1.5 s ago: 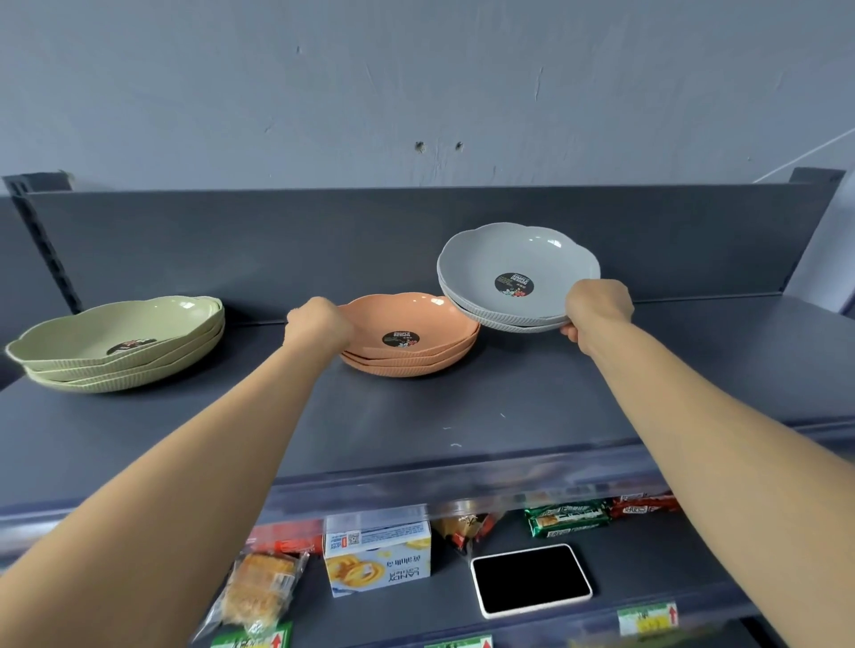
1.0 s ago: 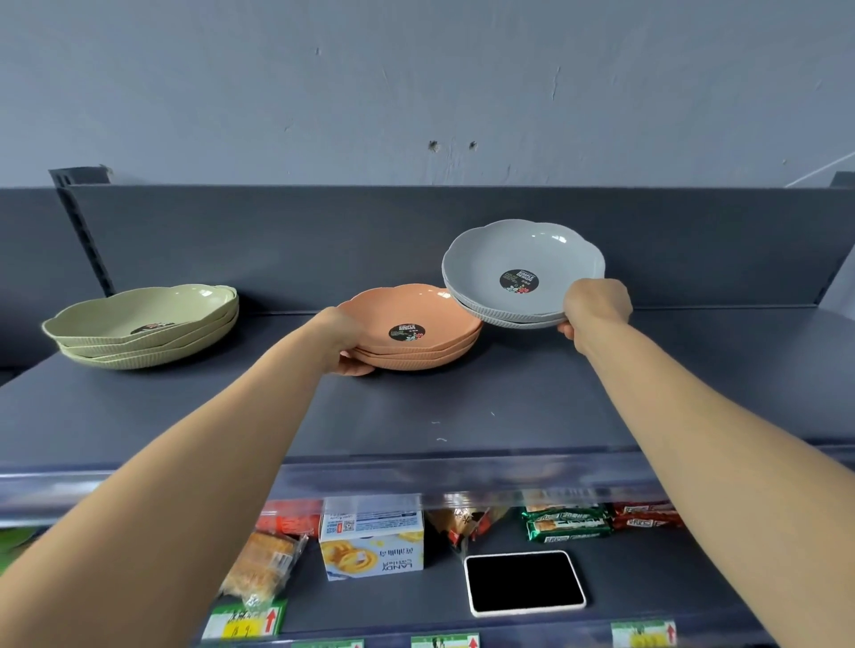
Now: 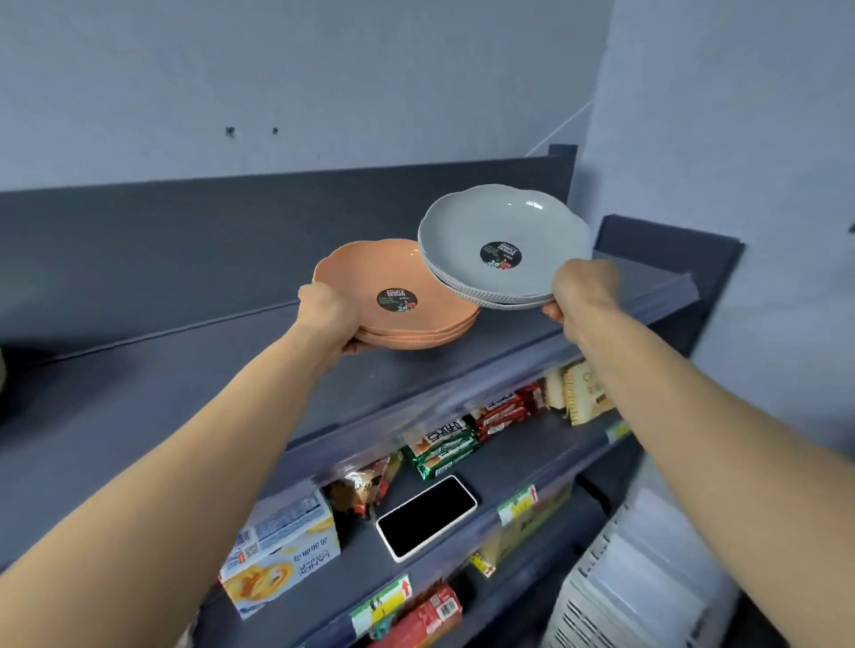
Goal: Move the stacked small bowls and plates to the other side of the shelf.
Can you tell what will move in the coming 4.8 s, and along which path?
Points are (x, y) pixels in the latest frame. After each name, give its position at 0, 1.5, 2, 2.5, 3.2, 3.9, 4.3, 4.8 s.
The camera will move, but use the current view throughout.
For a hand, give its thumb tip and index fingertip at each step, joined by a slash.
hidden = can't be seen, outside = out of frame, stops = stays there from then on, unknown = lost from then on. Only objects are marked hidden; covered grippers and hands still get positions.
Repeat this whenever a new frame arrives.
stack of orange plates: (394, 294) hidden hidden hidden hidden outside outside hidden
left hand: (351, 297)/(354, 290) outside outside outside outside outside outside outside

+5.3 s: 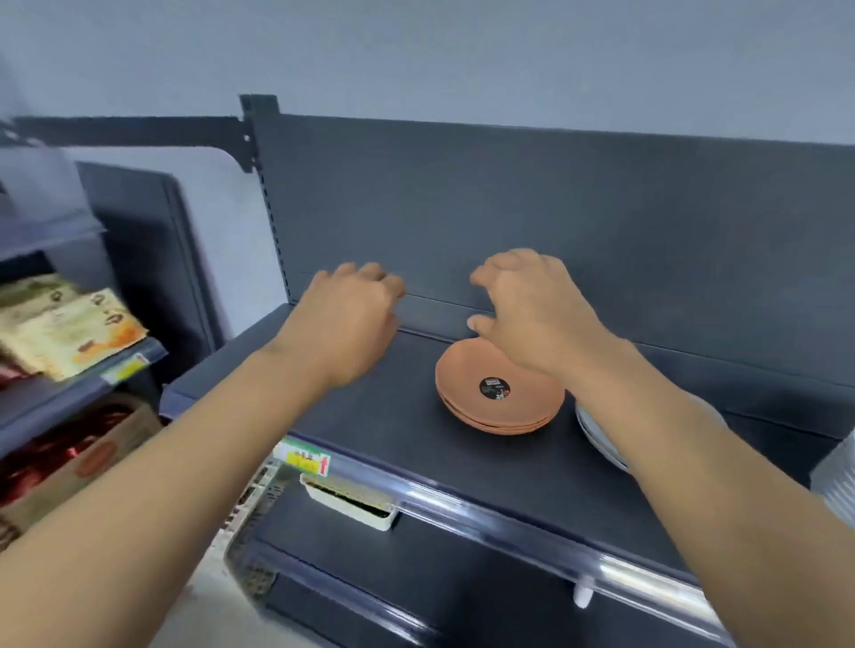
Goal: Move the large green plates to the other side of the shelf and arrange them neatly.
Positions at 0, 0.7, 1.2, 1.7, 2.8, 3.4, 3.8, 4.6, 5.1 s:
left hand: (391, 304)/(393, 282) outside unknown
right hand: (466, 310)/(474, 280) outside unknown

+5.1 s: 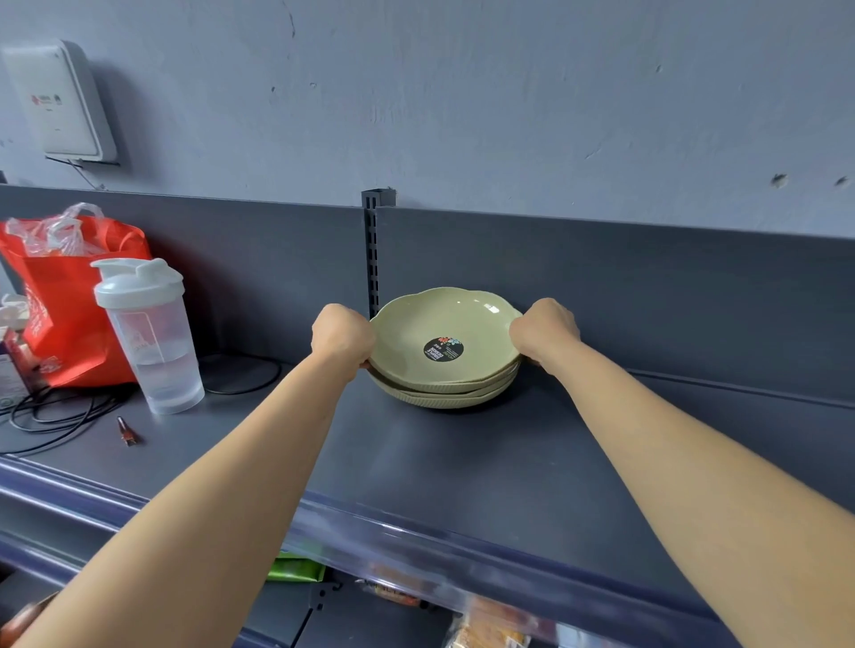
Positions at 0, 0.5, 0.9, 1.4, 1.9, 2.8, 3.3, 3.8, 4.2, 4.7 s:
stack of green plates: (444, 347) (441, 359) (443, 357) (566, 357) outside hidden hidden hidden hidden hidden
left hand: (355, 348)/(371, 346) (374, 358)/(376, 362) (379, 360)/(400, 364) (484, 350)/(497, 350) outside unknown
right hand: (533, 332)/(530, 333) (528, 335)/(524, 338) (523, 354)/(511, 356) (665, 364)/(645, 361) outside unknown

